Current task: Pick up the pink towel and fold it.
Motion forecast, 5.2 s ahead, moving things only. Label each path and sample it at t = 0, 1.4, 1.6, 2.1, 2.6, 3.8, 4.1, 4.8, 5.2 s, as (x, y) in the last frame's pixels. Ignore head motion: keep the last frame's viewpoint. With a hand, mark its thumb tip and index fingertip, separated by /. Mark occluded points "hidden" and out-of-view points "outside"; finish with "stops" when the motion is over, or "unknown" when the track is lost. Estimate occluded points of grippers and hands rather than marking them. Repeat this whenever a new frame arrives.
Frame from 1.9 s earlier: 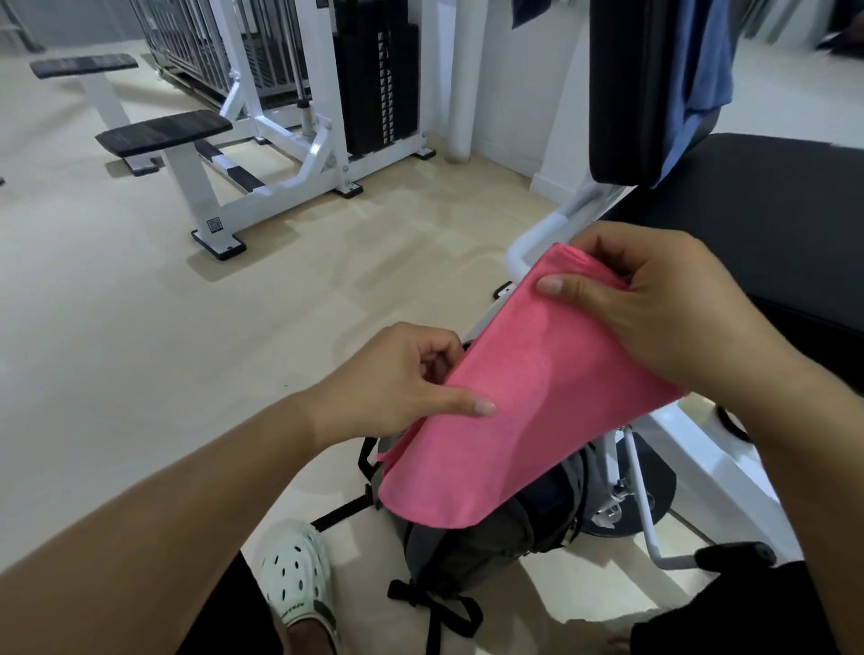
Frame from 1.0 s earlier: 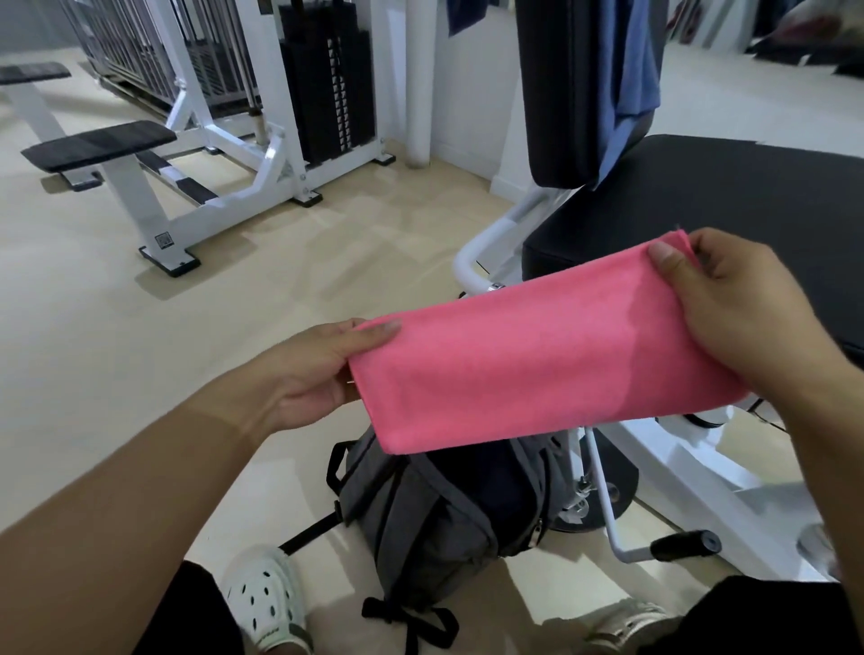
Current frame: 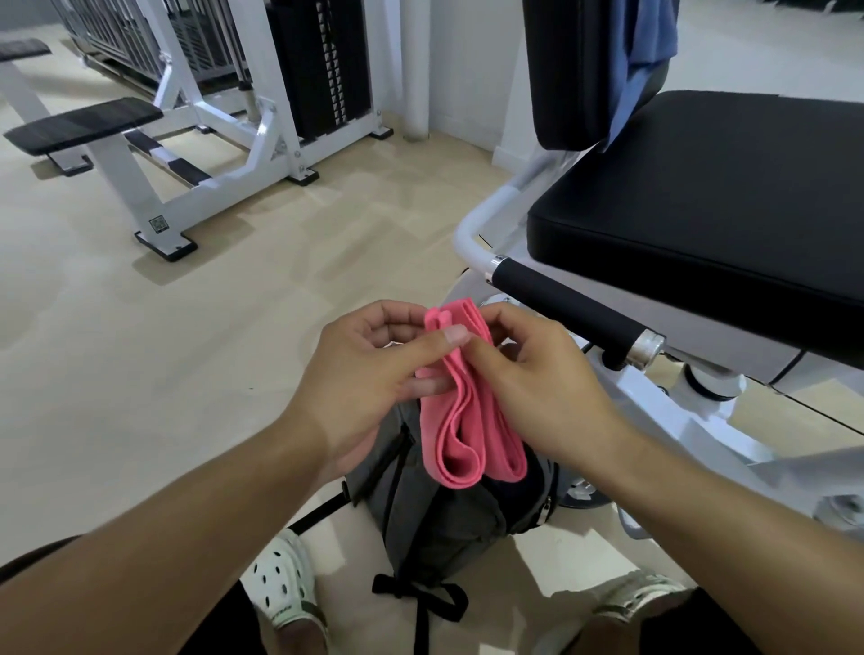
pink towel: (468, 405) (466, 385) (466, 393) (459, 394) (462, 396) (417, 353) (419, 357) (446, 384) (448, 391)
left hand: (461, 337)/(445, 326) (445, 322)/(434, 340) (455, 330)/(439, 340) (426, 316)/(428, 339) (420, 319)/(431, 346) (399, 308)/(415, 297) (402, 321)/(406, 308) (445, 332)/(440, 330) (430, 354)/(445, 366)
right hand: (459, 328)/(448, 332) (473, 298)/(447, 305) (467, 303)/(445, 315) (459, 311)/(444, 327) (459, 316)/(444, 324) (473, 381)/(496, 331) (476, 349)/(535, 331) (454, 332)/(480, 341) (454, 369)/(482, 336)

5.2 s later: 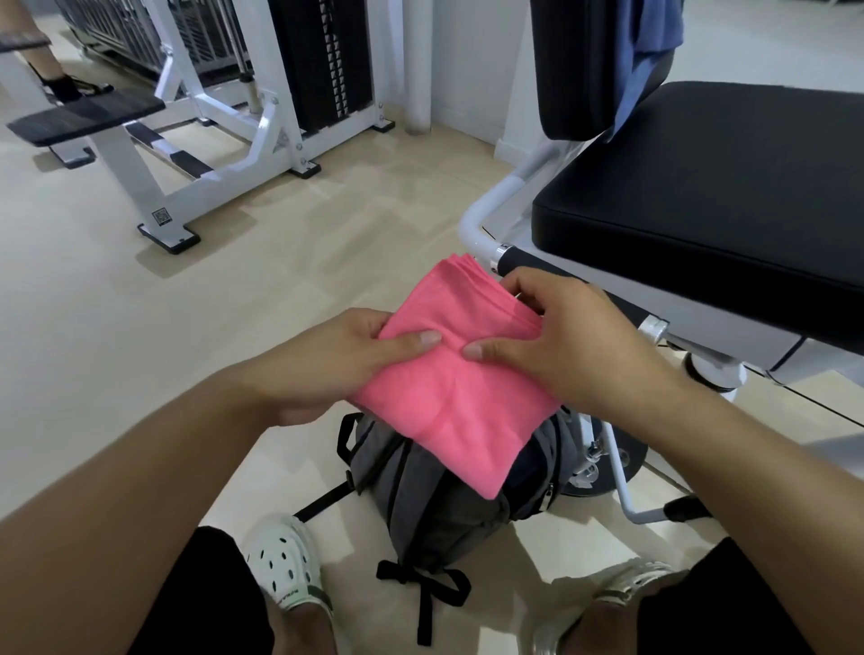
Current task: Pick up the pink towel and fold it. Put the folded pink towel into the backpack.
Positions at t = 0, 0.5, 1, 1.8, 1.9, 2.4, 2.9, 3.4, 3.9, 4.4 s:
pink towel: (455, 375) (453, 366) (454, 364) (455, 387) (453, 396) (462, 409) (489, 382) (482, 410) (450, 405) (453, 433)
gray backpack: (443, 486) (443, 486) (443, 486) (443, 486) (443, 486) (443, 486) (443, 486) (459, 450) (460, 448) (460, 439)
left hand: (438, 339)/(451, 352) (409, 345)/(458, 356) (451, 406)/(452, 313) (437, 306)/(419, 340) (433, 301)/(418, 343) (432, 312)/(426, 343) (436, 386)/(447, 354) (412, 442)/(400, 420) (421, 438)/(406, 415) (420, 434)/(404, 412)
right hand: (461, 353)/(488, 321) (466, 353)/(458, 358) (484, 385)/(447, 359) (475, 392)/(443, 323) (457, 380)/(433, 317) (465, 373)/(435, 334) (504, 363)/(495, 363) (478, 416)/(482, 396) (476, 405)/(462, 372) (468, 421)/(460, 403)

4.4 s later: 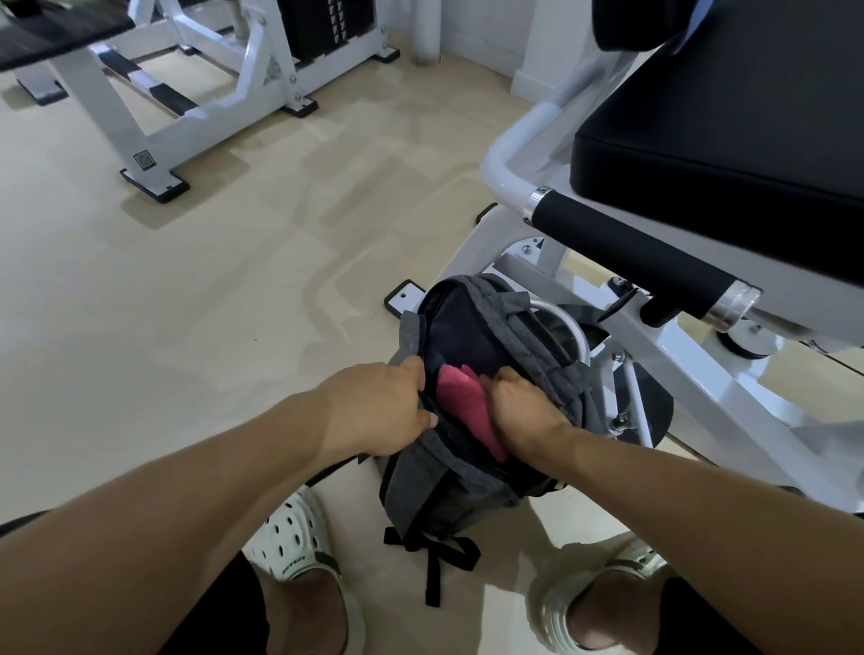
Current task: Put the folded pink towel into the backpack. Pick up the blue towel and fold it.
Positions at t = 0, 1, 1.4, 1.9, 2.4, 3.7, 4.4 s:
pink towel: (467, 404) (461, 404) (486, 410) stops
blue towel: hidden hidden hidden outside outside outside (638, 171)
blue towel: (698, 18) (698, 18) (698, 18) (698, 18) (698, 18) outside (845, 30)
left hand: (433, 409)/(414, 384) (443, 405)/(425, 374) (411, 373)/(423, 337) (456, 263)/(478, 231) outside outside (661, 92)/(585, 81)
right hand: (483, 391)/(474, 371) (472, 423)/(480, 411) (479, 358)/(480, 344) (507, 287)/(484, 266) outside outside outside

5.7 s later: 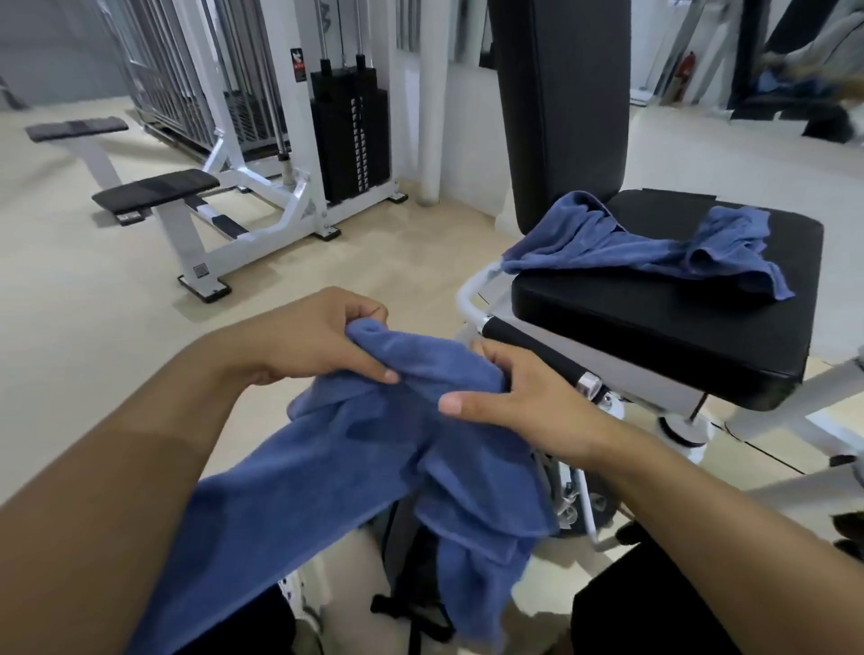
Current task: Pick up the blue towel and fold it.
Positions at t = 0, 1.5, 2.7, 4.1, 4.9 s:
blue towel: (391, 452) (417, 456) (389, 426) (403, 424) (397, 422)
left hand: (395, 385)/(363, 357) (419, 386)/(406, 383) (381, 364)/(394, 381) (382, 366)/(394, 377) (393, 366)/(413, 351)
right hand: (436, 408)/(466, 396) (411, 409)/(399, 375) (391, 422)/(391, 411) (414, 409)/(429, 340) (417, 381)/(412, 364)

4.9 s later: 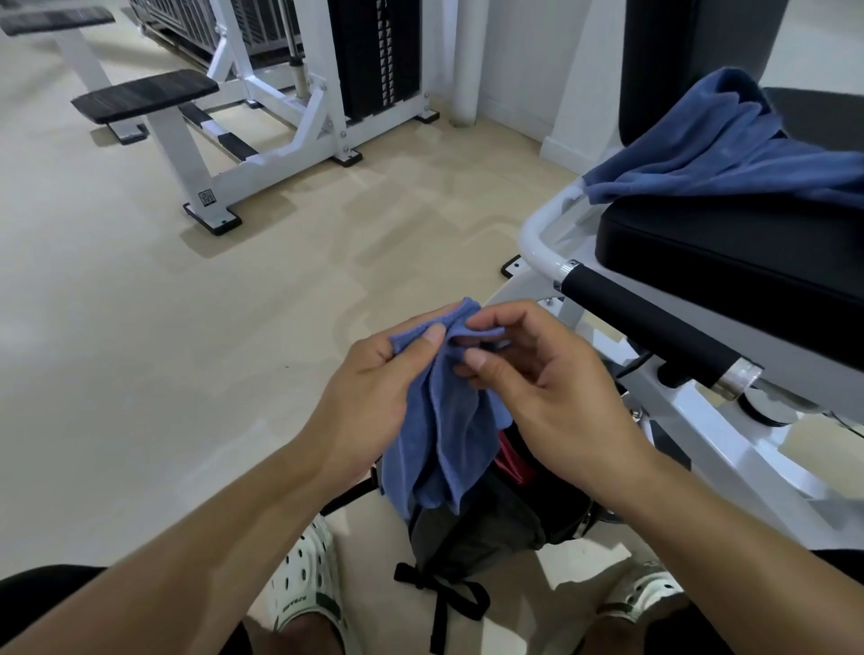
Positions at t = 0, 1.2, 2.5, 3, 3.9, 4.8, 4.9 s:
blue towel: (443, 412) (454, 431) (406, 418) (392, 409) (391, 430) stops
left hand: (439, 333)/(467, 311) (434, 347)/(478, 365) (388, 290)/(414, 341) (362, 280)/(368, 331) (357, 276)/(374, 329) (343, 278)/(362, 325) (345, 278)/(362, 328)
right hand: (474, 356)/(467, 332) (472, 355)/(470, 349) (441, 392)/(437, 362) (443, 382)/(457, 378) (430, 422)/(468, 416) (445, 399)/(447, 390) (449, 392)/(458, 380)

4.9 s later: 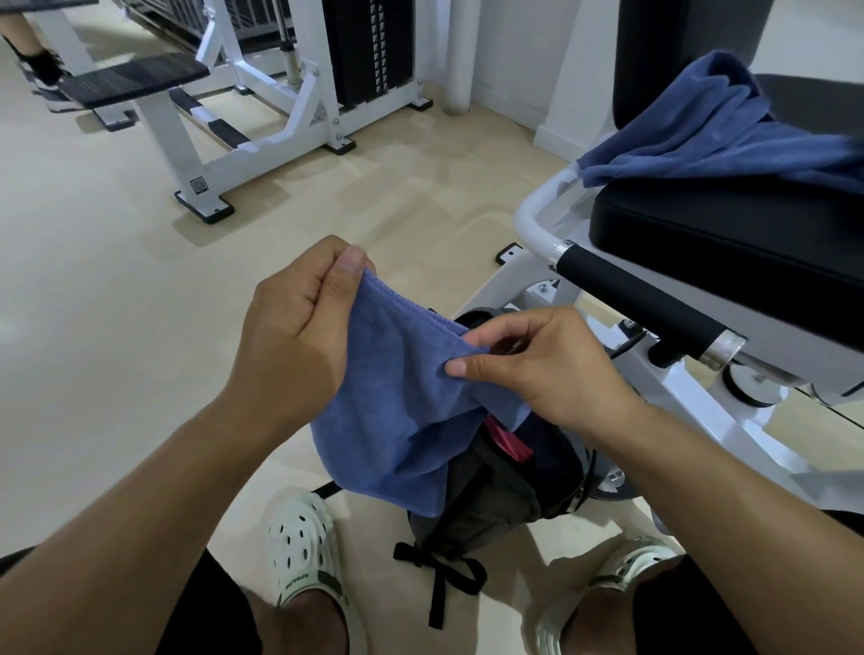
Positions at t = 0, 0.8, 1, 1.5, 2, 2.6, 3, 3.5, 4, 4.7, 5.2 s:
blue towel: (398, 398) (408, 414) (401, 419) (406, 422) (387, 414) (406, 427) (410, 435) (411, 443) (436, 444) (400, 386) (421, 437)
left hand: (350, 254)/(366, 303) (449, 370)/(407, 331) (414, 333)/(389, 324) (452, 418)/(393, 361) (366, 344)/(327, 335) (430, 368)/(373, 355) (437, 382)/(383, 373) (434, 385)/(375, 375) (447, 396)/(392, 390) (330, 271)/(301, 312) (433, 348)/(440, 344)
right hand: (449, 366)/(458, 355) (450, 345)/(443, 349) (437, 376)/(439, 344) (446, 365)/(450, 360) (476, 364)/(488, 364) (451, 369)/(465, 360) (458, 362)/(475, 350) (465, 370)/(467, 378) (470, 374)/(468, 389) (508, 324)/(484, 321) (452, 365)/(448, 356)

